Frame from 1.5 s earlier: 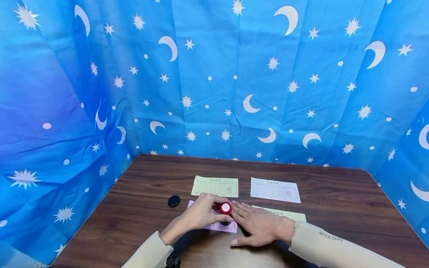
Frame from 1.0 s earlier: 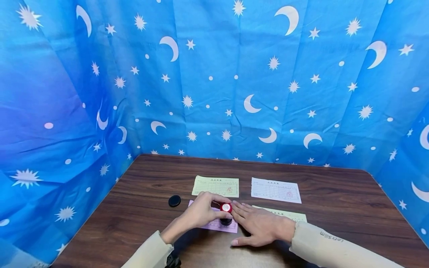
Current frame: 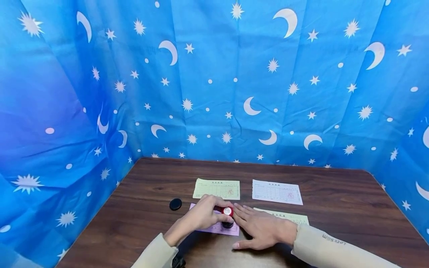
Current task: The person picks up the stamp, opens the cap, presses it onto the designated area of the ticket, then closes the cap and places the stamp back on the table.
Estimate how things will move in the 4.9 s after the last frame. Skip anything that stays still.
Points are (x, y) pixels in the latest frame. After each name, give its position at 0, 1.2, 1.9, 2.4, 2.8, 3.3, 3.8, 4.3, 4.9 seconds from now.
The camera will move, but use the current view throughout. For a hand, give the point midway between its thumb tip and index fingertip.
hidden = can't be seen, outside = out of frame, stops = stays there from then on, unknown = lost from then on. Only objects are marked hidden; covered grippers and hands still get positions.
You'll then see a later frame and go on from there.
red-handled stamp: (228, 214) (227, 215) (226, 214) (213, 210) (203, 212) (198, 213) stops
left hand: (224, 210) (224, 213) (224, 212) (211, 207) (201, 207) (196, 207) (194, 207) (194, 208) (196, 212)

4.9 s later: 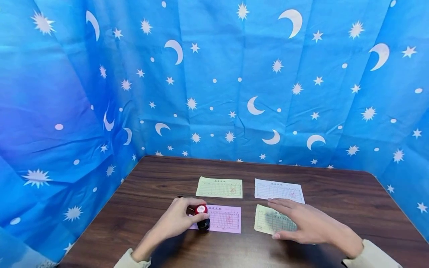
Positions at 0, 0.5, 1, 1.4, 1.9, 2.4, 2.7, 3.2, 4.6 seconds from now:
red-handled stamp: (202, 213) (205, 213) (206, 214) (207, 215) (216, 209) (239, 203) (254, 204) (279, 211) (307, 219)
left hand: (200, 209) (204, 209) (205, 210) (206, 211) (216, 205) (236, 198) (250, 202) (275, 208) (301, 219)
right hand: (259, 217) (287, 226) (293, 230) (293, 227) (292, 227) (291, 226) (291, 226) (290, 226) (293, 230)

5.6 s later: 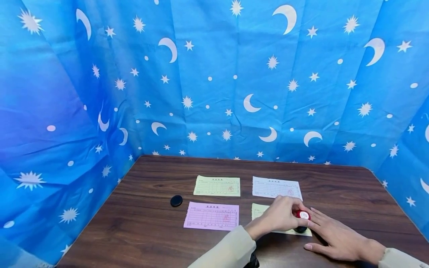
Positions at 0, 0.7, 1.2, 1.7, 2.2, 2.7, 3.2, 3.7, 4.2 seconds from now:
red-handled stamp: (303, 217) (302, 217) (302, 217) (302, 217) (302, 217) (302, 218) (285, 209) (258, 212) (236, 215)
left hand: (297, 216) (297, 217) (296, 216) (297, 217) (296, 217) (297, 217) (281, 209) (255, 211) (234, 213)
right hand: (291, 228) (290, 228) (290, 228) (290, 228) (290, 229) (290, 229) (287, 225) (288, 223) (286, 219)

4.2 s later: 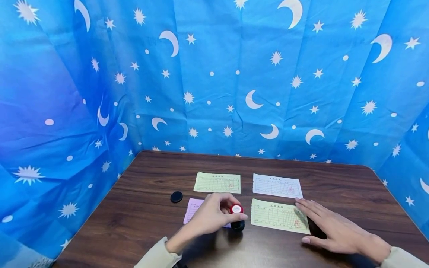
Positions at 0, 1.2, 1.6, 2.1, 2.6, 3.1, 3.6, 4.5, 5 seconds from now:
red-handled stamp: (237, 213) (203, 211) (193, 211) (171, 194) (152, 185) (147, 184) (142, 183) (140, 184) (139, 186)
left hand: (234, 211) (198, 206) (187, 206) (167, 189) (147, 179) (140, 178) (136, 178) (135, 180) (133, 181)
right hand: (287, 217) (248, 202) (223, 192) (204, 194) (188, 199) (177, 196) (169, 196) (167, 197) (165, 198)

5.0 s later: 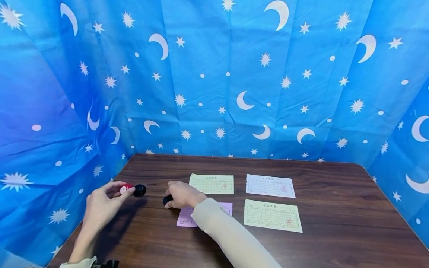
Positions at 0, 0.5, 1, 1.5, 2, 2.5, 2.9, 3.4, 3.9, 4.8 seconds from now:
red-handled stamp: (131, 189) (132, 189) (149, 185) (171, 184) (199, 190) (213, 195) (219, 199) (220, 201) (220, 203) (218, 204)
black round stamp cap: (168, 200) (173, 196) (186, 187) (209, 178) (228, 184) (235, 194) (235, 199) (234, 201) (232, 202) (229, 205)
left hand: (124, 184) (126, 184) (139, 180) (160, 180) (185, 185) (197, 191) (203, 194) (205, 196) (205, 201) (204, 202)
right hand: (158, 201) (162, 197) (173, 187) (197, 177) (216, 184) (223, 193) (224, 197) (224, 199) (223, 200) (221, 202)

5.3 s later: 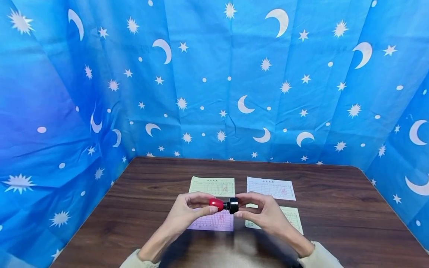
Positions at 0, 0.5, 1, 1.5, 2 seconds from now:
red-handled stamp: (222, 205) (221, 203) (211, 201) (182, 191) (172, 194)
black round stamp cap: (235, 205) (233, 206) (222, 207) (190, 198) (179, 202)
left hand: (207, 201) (206, 196) (198, 193) (175, 185) (167, 187)
right hand: (225, 203) (224, 203) (224, 206) (242, 199) (268, 181)

